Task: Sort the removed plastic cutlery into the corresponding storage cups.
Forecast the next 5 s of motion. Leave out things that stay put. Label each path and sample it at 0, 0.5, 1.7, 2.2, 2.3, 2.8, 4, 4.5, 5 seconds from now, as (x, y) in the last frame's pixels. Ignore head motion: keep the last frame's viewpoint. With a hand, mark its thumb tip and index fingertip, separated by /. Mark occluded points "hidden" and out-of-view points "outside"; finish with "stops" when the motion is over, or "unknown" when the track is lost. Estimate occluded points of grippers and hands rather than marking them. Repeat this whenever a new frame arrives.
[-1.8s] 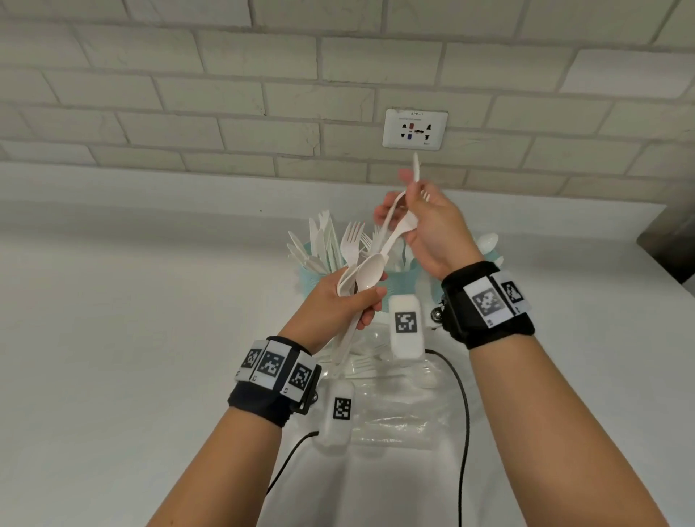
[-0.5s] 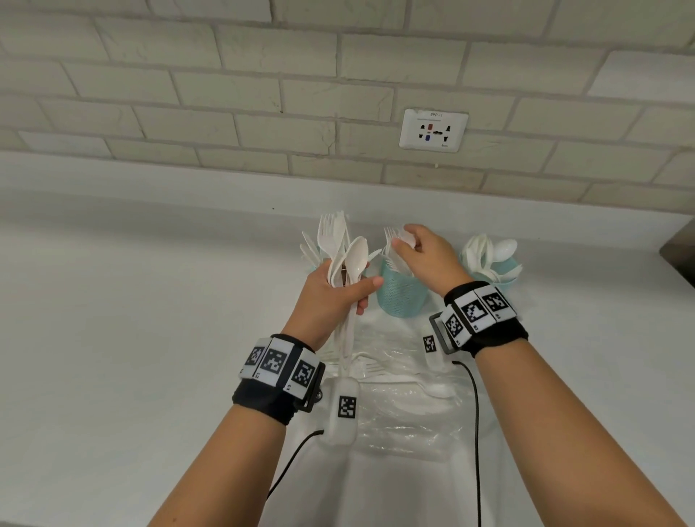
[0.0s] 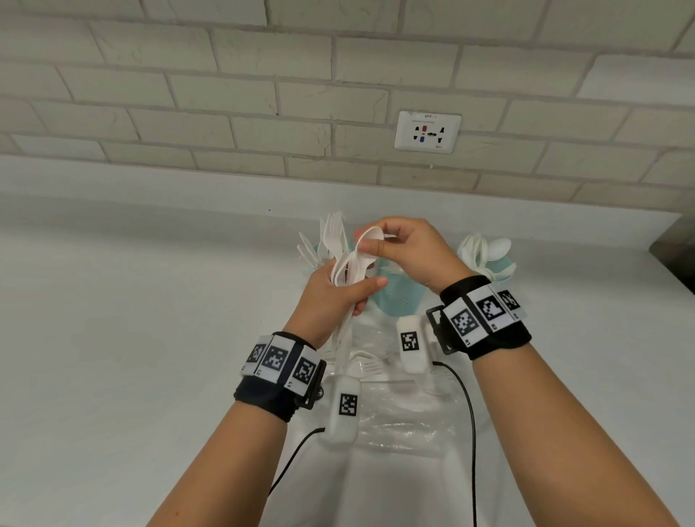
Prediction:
bunch of white plastic cutlery: (346, 283) (345, 278) (372, 289) (365, 279) (362, 280) (358, 279) (355, 285) (353, 282) (311, 209)
white plastic spoons: (365, 248) (364, 237) (426, 204) (501, 227) (491, 230) hidden hidden hidden hidden
white plastic forks: hidden hidden hidden hidden hidden (352, 240) (359, 247) (426, 183) (418, 239)
left hand: (383, 279)/(371, 273) (381, 284)/(367, 265) (398, 296)/(394, 290) (388, 267)/(382, 281) (386, 265)/(383, 279) (387, 275)/(380, 279) (392, 288)/(378, 292) (375, 266)/(370, 285) (309, 187)/(318, 177)
right hand: (361, 243)/(360, 240) (344, 246)/(348, 236) (421, 191)/(411, 197) (497, 219)/(500, 207) (484, 234)/(491, 216) (465, 225)/(469, 202) (347, 257)/(348, 256) (435, 163)/(425, 162) (414, 245)/(416, 217)

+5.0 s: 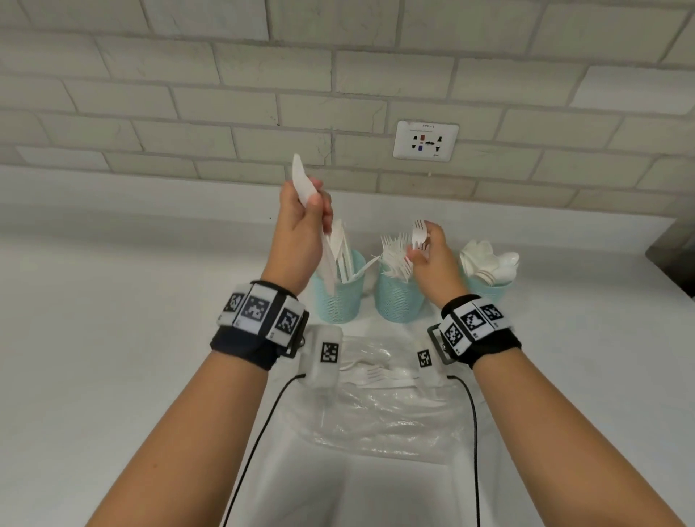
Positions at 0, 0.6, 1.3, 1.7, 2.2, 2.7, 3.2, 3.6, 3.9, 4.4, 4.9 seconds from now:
bunch of white plastic cutlery: (314, 217) (354, 246) hidden hidden hidden hidden hidden hidden hidden hidden hidden
bunch of white plastic cutlery: (378, 377) (378, 377) (378, 377) (378, 377) (378, 377) (381, 379) (388, 382) (388, 389) (395, 392) (399, 390) (387, 357)
white plastic forks: (418, 246) (398, 258) hidden hidden hidden hidden hidden hidden hidden hidden hidden
left hand: (311, 195)/(321, 186) (349, 252)/(362, 234) (370, 377)/(370, 384) (334, 429)/(334, 354) (348, 417)/(325, 350) (362, 416)/(346, 354) (364, 420)/(380, 358) (365, 432)/(367, 369) (366, 422)/(380, 378) (370, 412)/(372, 390) (376, 382)/(367, 346)
right hand: (415, 252)/(416, 224) (407, 273)/(398, 240) (403, 396)/(393, 400) (428, 424)/(431, 383) (427, 424)/(411, 380) (426, 415)/(392, 375) (422, 428)/(399, 375) (415, 446)/(409, 388) (422, 430)/(427, 393) (434, 419)/(434, 422) (443, 378)/(430, 369)

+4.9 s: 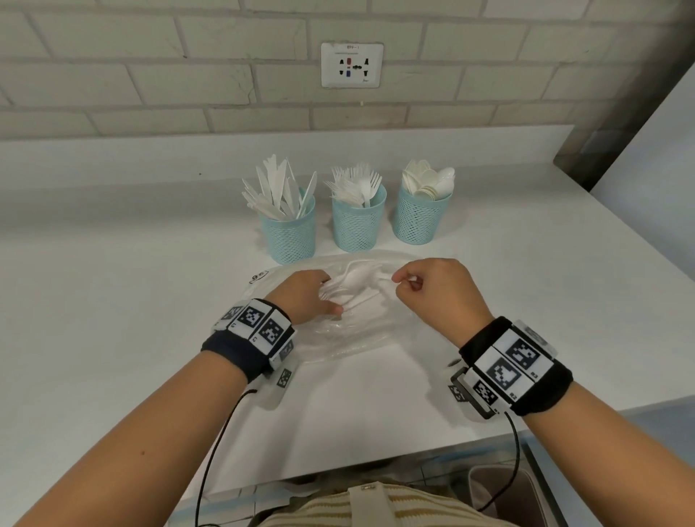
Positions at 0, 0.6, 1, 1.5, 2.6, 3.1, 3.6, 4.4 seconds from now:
bunch of white plastic cutlery: (350, 288) (328, 299) (321, 303) (348, 296) (367, 301) (378, 310) (374, 296) (365, 269)
left hand: (344, 306)/(330, 278) (318, 322)/(320, 273) (313, 302)/(315, 286) (353, 329)/(330, 284) (352, 324)/(337, 304) (350, 321)/(348, 307) (355, 308)/(350, 299) (371, 285)/(362, 286)
right hand: (405, 283)/(391, 279) (337, 277)/(339, 274) (329, 311)/(323, 295) (366, 315)/(360, 302) (398, 333)/(396, 268) (409, 326)/(397, 268) (399, 308)/(392, 266) (422, 234)/(409, 241)

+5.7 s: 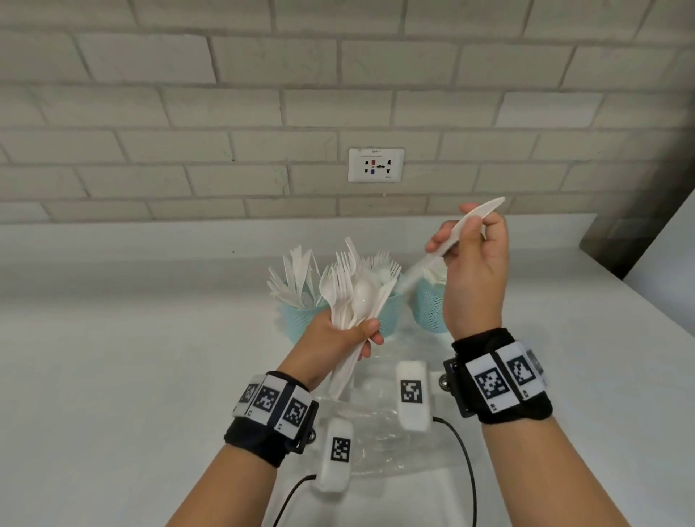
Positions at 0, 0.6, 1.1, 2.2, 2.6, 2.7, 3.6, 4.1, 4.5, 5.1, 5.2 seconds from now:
bunch of white plastic cutlery: (352, 310) (351, 314) (293, 296) (296, 291) (319, 299) (322, 300) (329, 286) (336, 279) (355, 283) (360, 294) (362, 297)
white plastic knives: (452, 241) (393, 308) (396, 252) hidden hidden hidden hidden hidden hidden hidden hidden
white plastic spoons: hidden hidden hidden (306, 270) (340, 280) (345, 280) (427, 245) (440, 263) hidden hidden hidden
white plastic forks: hidden hidden hidden hidden hidden hidden (320, 263) (326, 255) (350, 260) (374, 258) (371, 260)
white plastic spoon: hidden hidden hidden hidden hidden hidden (339, 264) (347, 257) (373, 266) (385, 289) (384, 289)
left hand: (375, 319)/(377, 323) (378, 319)/(380, 315) (317, 291)/(333, 306) (331, 298)/(325, 301) (354, 296)/(350, 291) (357, 296)/(354, 292) (349, 280)/(359, 299) (358, 274)/(355, 298) (379, 285)/(376, 311) (386, 307)/(378, 321) (388, 311)/(381, 322)
right hand: (476, 216)/(460, 210) (369, 287)/(371, 305) (411, 222)/(400, 227) (299, 268)/(308, 256) (331, 279)/(325, 278) (339, 276)/(330, 278) (439, 213)/(428, 212) (444, 256)/(430, 257) (381, 236)/(374, 228) (358, 258)/(355, 258) (352, 276)/(350, 268)

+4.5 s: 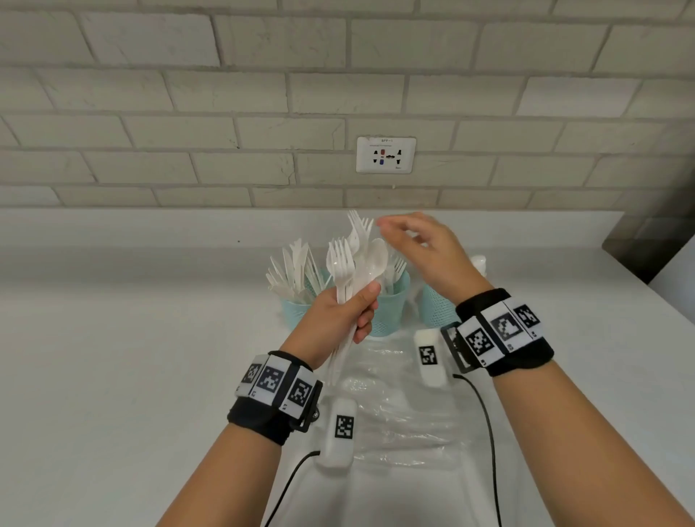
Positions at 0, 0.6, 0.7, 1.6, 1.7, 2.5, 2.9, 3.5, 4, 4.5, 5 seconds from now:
bunch of white plastic cutlery: (352, 280) (358, 292) (360, 295) (356, 309) (356, 310) (323, 294) (333, 294) (326, 294) (336, 294) (310, 285) (279, 216)
white plastic forks: (347, 256) (374, 255) (371, 256) (385, 246) (393, 238) (381, 265) hidden hidden hidden hidden hidden
white plastic spoon: (372, 263) (384, 287) (384, 287) (383, 287) (381, 290) (329, 263) (343, 259) (457, 226) hidden hidden hidden
white plastic fork: hidden hidden hidden hidden hidden (341, 271) (341, 273) (341, 276) (349, 274) (416, 213) (389, 273)
left hand: (377, 284)/(374, 310) (385, 306)/(376, 320) (387, 311)/(379, 322) (383, 312)/(365, 318) (380, 315)/(364, 322) (332, 280)/(353, 292) (347, 281)/(368, 292) (339, 283)/(352, 301) (355, 288)/(372, 296) (326, 270)/(343, 282) (276, 192)/(292, 194)
right hand: (380, 232)/(375, 223) (356, 255)/(354, 254) (349, 273)/(348, 264) (374, 224)/(371, 227) (385, 211)/(384, 212) (358, 269)/(373, 241) (334, 252)/(333, 253) (461, 193)/(452, 198) (401, 237)/(402, 226) (447, 183)/(438, 185) (395, 274)/(394, 282)

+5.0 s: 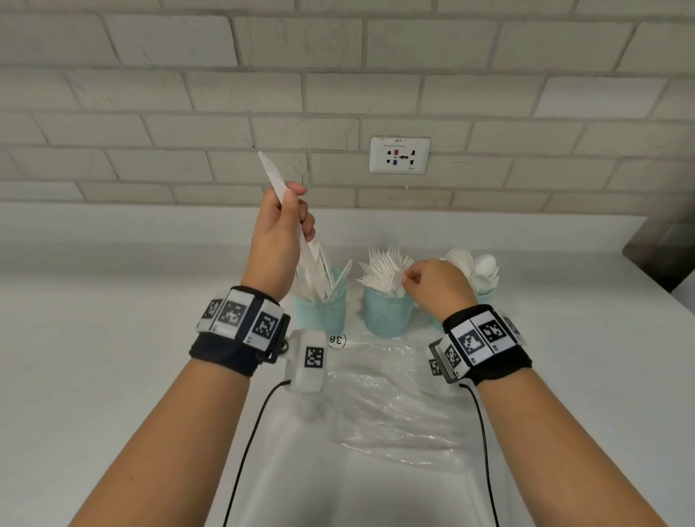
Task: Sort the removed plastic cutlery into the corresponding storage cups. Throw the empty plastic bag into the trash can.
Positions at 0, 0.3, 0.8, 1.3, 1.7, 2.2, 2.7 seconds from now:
clear plastic bag: (391, 400) (391, 400) (391, 400) (391, 400) (388, 417) (382, 371) outside
bunch of white plastic cutlery: (291, 215) (320, 232) hidden hidden hidden hidden hidden
left hand: (289, 191)/(305, 193) (325, 235)/(338, 227) (341, 257)/(327, 249) (366, 281)/(359, 268) (357, 430)/(350, 364) (385, 327)/(385, 320) outside/(636, 432)
right hand: (406, 275)/(404, 283) (406, 277)/(404, 269) (394, 275)/(392, 261) (394, 378)/(397, 330) (442, 439)/(425, 365) (411, 348)/(427, 333) (662, 504)/outside

